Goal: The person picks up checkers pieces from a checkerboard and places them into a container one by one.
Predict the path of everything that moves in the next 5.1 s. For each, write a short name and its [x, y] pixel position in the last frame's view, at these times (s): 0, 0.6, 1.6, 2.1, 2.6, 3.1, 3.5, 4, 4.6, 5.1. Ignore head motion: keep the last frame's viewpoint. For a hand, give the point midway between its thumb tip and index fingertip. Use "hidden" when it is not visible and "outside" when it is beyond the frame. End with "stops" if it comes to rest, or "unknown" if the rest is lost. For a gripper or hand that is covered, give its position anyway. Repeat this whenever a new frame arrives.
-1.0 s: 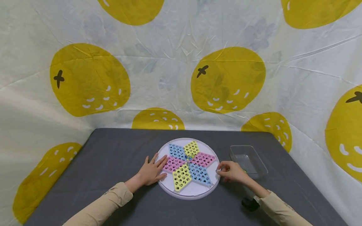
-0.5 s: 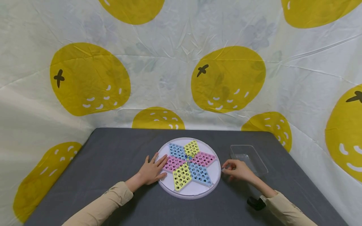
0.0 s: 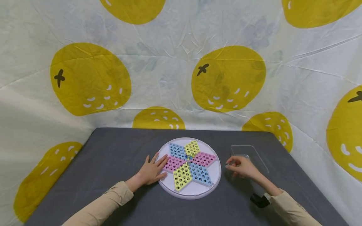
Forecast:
clear glass marble: [227, 166] [234, 161] [245, 157] [247, 156] hidden hidden hidden hidden hidden hidden
right hand: [230, 167] [238, 163] [249, 159] [251, 158] [252, 158] [252, 159] [250, 159] [246, 158] [240, 159] [233, 160]

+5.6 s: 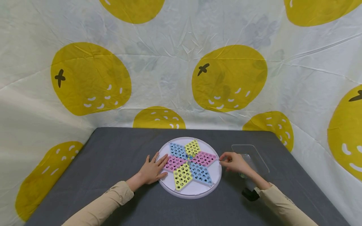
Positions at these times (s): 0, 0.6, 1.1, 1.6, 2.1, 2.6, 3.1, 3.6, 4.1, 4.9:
right hand: [224, 163] [214, 169] [208, 172] [204, 171] [201, 169] [197, 169] [195, 168] [193, 165] stops

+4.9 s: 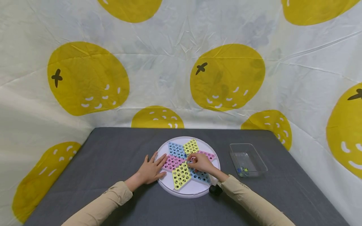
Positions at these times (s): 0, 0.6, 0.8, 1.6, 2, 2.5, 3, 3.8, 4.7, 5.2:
pale green glass marble: [187, 162] [192, 162] [194, 163] [202, 164] [207, 163] [214, 161] [222, 160] [232, 158] [246, 156] [249, 156]
right hand: [191, 165] [195, 166] [197, 167] [206, 167] [211, 165] [218, 163] [225, 161] [236, 159] [249, 158] [253, 157]

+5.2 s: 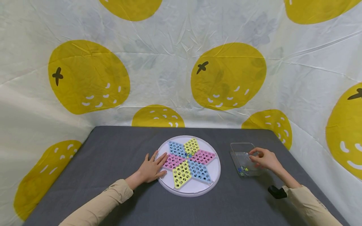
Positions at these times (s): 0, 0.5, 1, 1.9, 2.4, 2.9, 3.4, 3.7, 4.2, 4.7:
right hand: [254, 156] [253, 156] [252, 156] [240, 154] [230, 154] [222, 155] [215, 157] [212, 158] [207, 158] [203, 159]

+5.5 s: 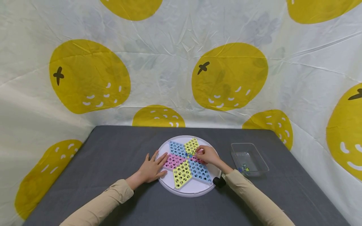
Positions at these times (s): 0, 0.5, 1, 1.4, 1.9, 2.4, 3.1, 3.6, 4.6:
yellow glass marble: [193, 154] [193, 154] [193, 153] [194, 153] [194, 153] [197, 154] [203, 156] [209, 156] [224, 155]
right hand: [199, 155] [196, 155] [197, 155] [197, 155] [198, 155] [201, 157] [207, 158] [213, 158] [228, 156]

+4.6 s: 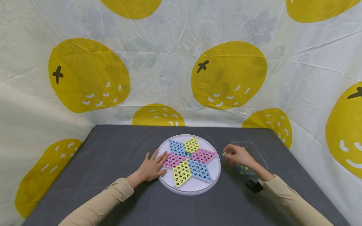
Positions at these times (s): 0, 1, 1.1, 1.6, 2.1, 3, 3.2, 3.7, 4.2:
yellow glass marble: [224, 154] [240, 157] [241, 157] [245, 157] [248, 156] hidden hidden hidden hidden
right hand: [228, 155] [244, 158] [245, 158] [250, 158] [252, 158] [253, 158] [253, 158] [250, 158] [248, 157]

